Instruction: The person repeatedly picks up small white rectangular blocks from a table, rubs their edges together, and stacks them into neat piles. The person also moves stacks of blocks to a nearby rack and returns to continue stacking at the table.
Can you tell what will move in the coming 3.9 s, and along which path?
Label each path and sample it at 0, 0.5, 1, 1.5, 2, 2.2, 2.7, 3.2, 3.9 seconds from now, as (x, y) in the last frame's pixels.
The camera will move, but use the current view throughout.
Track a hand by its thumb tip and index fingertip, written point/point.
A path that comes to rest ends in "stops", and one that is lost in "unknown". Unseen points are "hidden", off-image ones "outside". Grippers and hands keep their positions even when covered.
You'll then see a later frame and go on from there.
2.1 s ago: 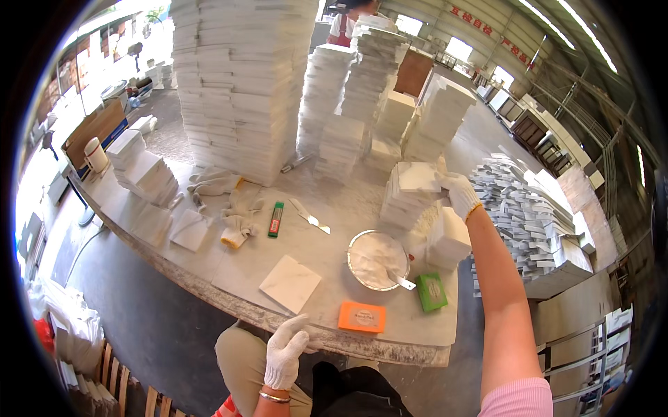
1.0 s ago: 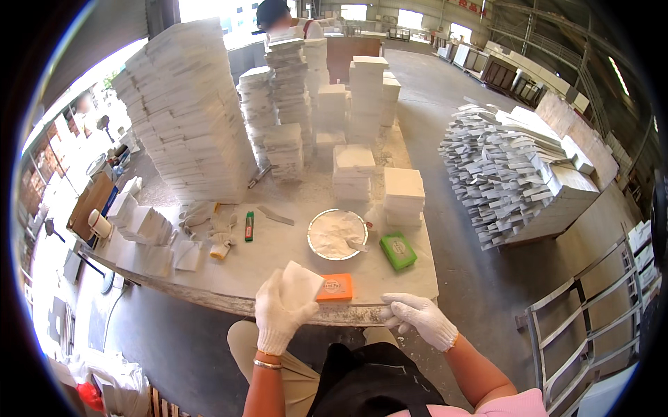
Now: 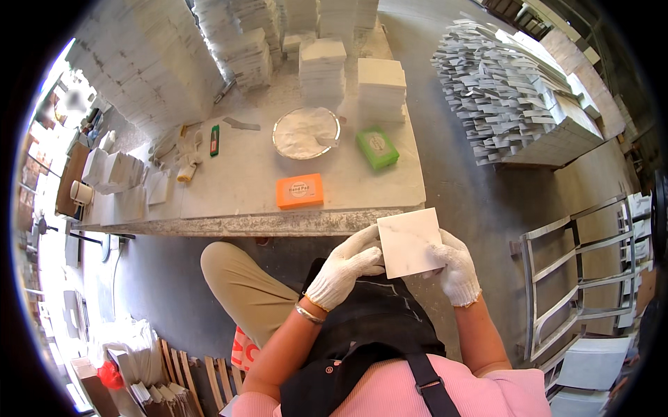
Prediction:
white square marble tile: (410, 243) (405, 258) (408, 271) (391, 246) (394, 260) (398, 266) (399, 266) (395, 267) (409, 250)
left hand: (379, 248)/(383, 228) (383, 258)/(392, 245) (386, 267)/(395, 253) (356, 240)/(377, 236) (373, 265)/(385, 247) (377, 270)/(389, 254) (379, 264)/(393, 256) (361, 236)/(388, 244) (372, 260)/(393, 252)
right hand: (434, 247)/(418, 234) (431, 258)/(417, 250) (451, 222)/(425, 233) (421, 251)/(412, 230) (428, 242)/(414, 246) (446, 225)/(423, 237) (432, 242)/(416, 243) (425, 245)/(412, 243) (444, 234)/(430, 229)

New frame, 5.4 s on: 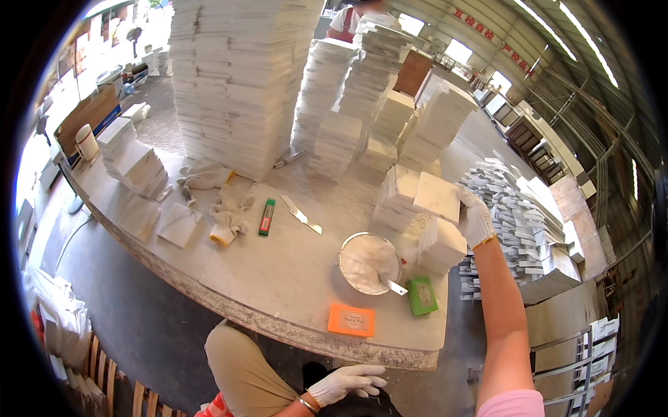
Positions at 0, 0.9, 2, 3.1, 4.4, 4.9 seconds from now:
white square marble tile: (437, 197) (413, 182) stops
left hand: (369, 379)/(380, 371) (355, 379)/(366, 368) (295, 284)/(284, 265) (276, 307)/(268, 282) (422, 308)/(400, 302) (430, 270)/(400, 281)
right hand: (460, 186)/(449, 187) (466, 244)/(463, 241) (439, 315)/(434, 311) (429, 331)/(424, 327) (467, 326)/(456, 325) (481, 257)/(465, 255)

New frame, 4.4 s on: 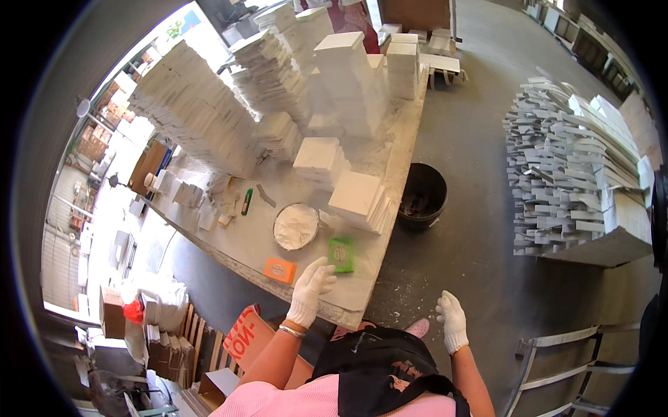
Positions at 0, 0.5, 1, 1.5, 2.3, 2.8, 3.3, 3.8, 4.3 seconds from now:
thick bunch of white tiles: (356, 197) (356, 197) (361, 199) (349, 212) (376, 179) (387, 160) (389, 175) (388, 166) (424, 103)
left hand: (320, 266)/(322, 259) (338, 231)/(344, 239) (351, 215)/(360, 221) (349, 221)/(351, 219) (398, 197)/(358, 198) (400, 178)/(370, 178) (400, 186)/(363, 183) (409, 174)/(375, 176) (433, 119)/(395, 121)
right hand: (444, 297)/(442, 292) (436, 215)/(432, 211) (370, 181)/(365, 185) (353, 212)/(347, 207) (399, 189)/(371, 168) (401, 167)/(377, 149) (399, 184)/(377, 166) (404, 173)/(385, 160) (440, 105)/(415, 103)

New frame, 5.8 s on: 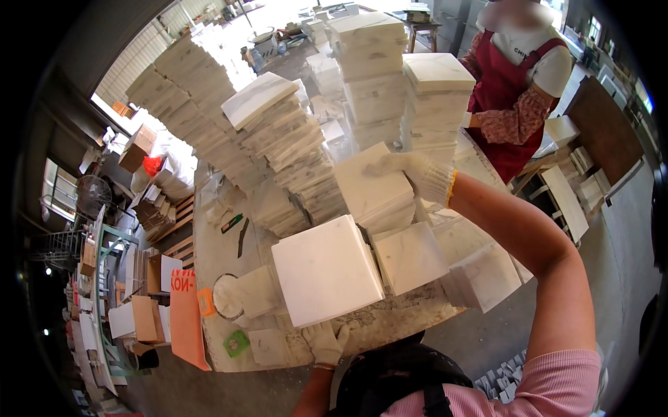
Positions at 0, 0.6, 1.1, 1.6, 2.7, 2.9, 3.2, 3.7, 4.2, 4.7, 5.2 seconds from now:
left hand: (345, 329)/(326, 311) (348, 327)/(327, 310) (346, 327)/(327, 309) (345, 327)/(326, 310) (347, 341)/(332, 321) (297, 368)/(280, 355) (262, 353)/(255, 345) (276, 341)/(270, 339) (271, 348)/(268, 338) (275, 355)/(250, 340) (277, 358)/(252, 337)
right hand: (372, 169)/(369, 171) (369, 166)/(368, 169) (367, 171)/(370, 167) (388, 175)/(385, 162) (364, 354)/(365, 347) (331, 349)/(334, 340) (284, 338)/(290, 326) (278, 345)/(289, 326) (284, 350)/(284, 327) (283, 350)/(274, 326) (282, 352)/(275, 325)

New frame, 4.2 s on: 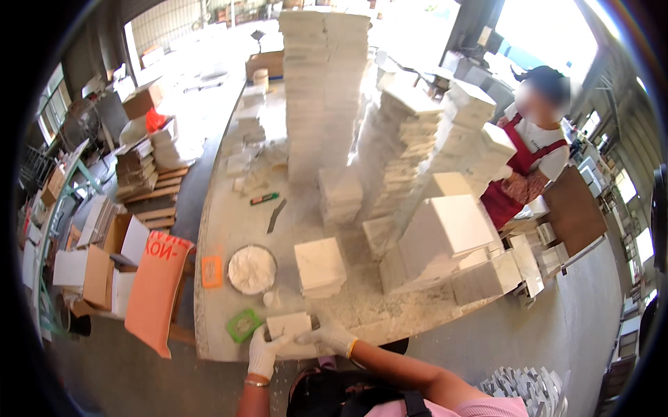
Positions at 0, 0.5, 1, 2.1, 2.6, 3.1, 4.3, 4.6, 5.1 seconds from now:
thin bunch of white tiles: (289, 327) (281, 329) (282, 330) (292, 340) (486, 311) (491, 189) (459, 176) stops
left hand: (288, 335)/(277, 327) (284, 346)/(258, 325) (289, 349)/(259, 323) (296, 362)/(287, 338) (376, 348)/(365, 320) (358, 333)/(349, 320) (357, 335)/(350, 323) stops
right hand: (300, 340)/(299, 316) (298, 340)/(292, 312) (293, 343)/(291, 312) (306, 357)/(309, 329) (495, 316)/(483, 290) (495, 180)/(479, 178) (456, 165)/(445, 172) (468, 162)/(471, 158) (516, 214)/(506, 220)

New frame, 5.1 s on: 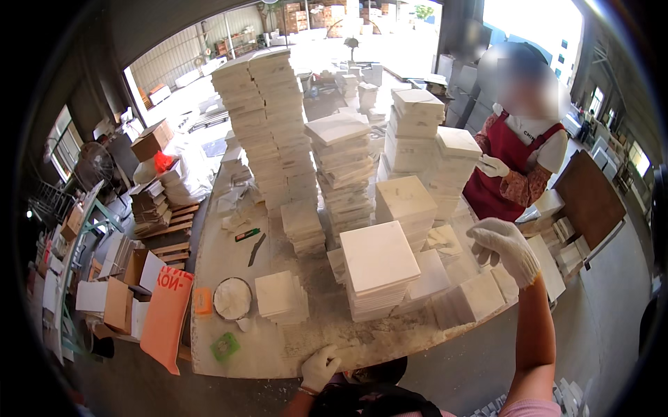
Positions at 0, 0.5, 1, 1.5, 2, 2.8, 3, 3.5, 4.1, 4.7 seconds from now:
stack of veined white tiles: (282, 298) (282, 298) (282, 298) (282, 298) (282, 298) (288, 298) (286, 301) (281, 306) (309, 340) (333, 355)
left hand: (338, 359)/(334, 347) (347, 365)/(347, 351) (338, 390)/(345, 378) (316, 406)/(321, 394) (255, 333)/(259, 318) (276, 291)/(288, 290) (278, 294)/(288, 291) (273, 307)/(280, 298) (298, 360)/(290, 319) (328, 367)/(312, 327)
right hand: (477, 232)/(472, 238) (437, 366)/(432, 366) outside outside outside (291, 287)/(301, 285) (289, 296)/(303, 288) (278, 306)/(299, 287) (309, 365)/(339, 318) (333, 370)/(356, 337)

